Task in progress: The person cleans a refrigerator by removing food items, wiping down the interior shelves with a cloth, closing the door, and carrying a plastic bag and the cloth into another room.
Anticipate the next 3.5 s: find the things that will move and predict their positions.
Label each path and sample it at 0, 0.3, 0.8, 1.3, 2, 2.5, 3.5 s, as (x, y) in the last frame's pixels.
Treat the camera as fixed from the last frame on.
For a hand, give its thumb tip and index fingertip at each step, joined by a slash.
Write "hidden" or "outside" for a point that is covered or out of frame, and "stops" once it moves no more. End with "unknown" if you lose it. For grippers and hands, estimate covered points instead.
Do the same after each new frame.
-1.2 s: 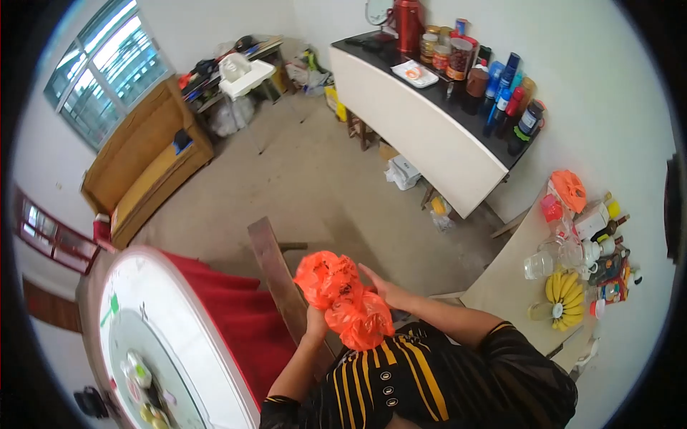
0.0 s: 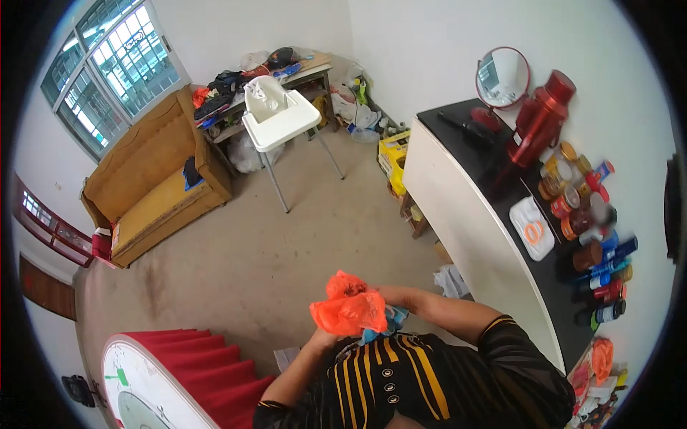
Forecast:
orange plastic bag: (349, 306) (326, 230) (345, 164) (337, 115) (374, 107) (349, 42) (344, 79)
blue cloth: (386, 323) (364, 258) (377, 147) (357, 122) (378, 120) (348, 60) (359, 94)
left hand: (355, 309)/(353, 296) (329, 227)/(330, 219) (349, 169)/(352, 165) (307, 119)/(309, 127) (302, 97)/(304, 103) (307, 86)/(308, 92) (319, 94)/(321, 100)
right hand: (359, 301)/(346, 300) (343, 234)/(335, 232) (357, 153)/(345, 139) (351, 112)/(348, 113) (380, 108)/(379, 110) (346, 51)/(350, 50) (348, 95)/(350, 98)

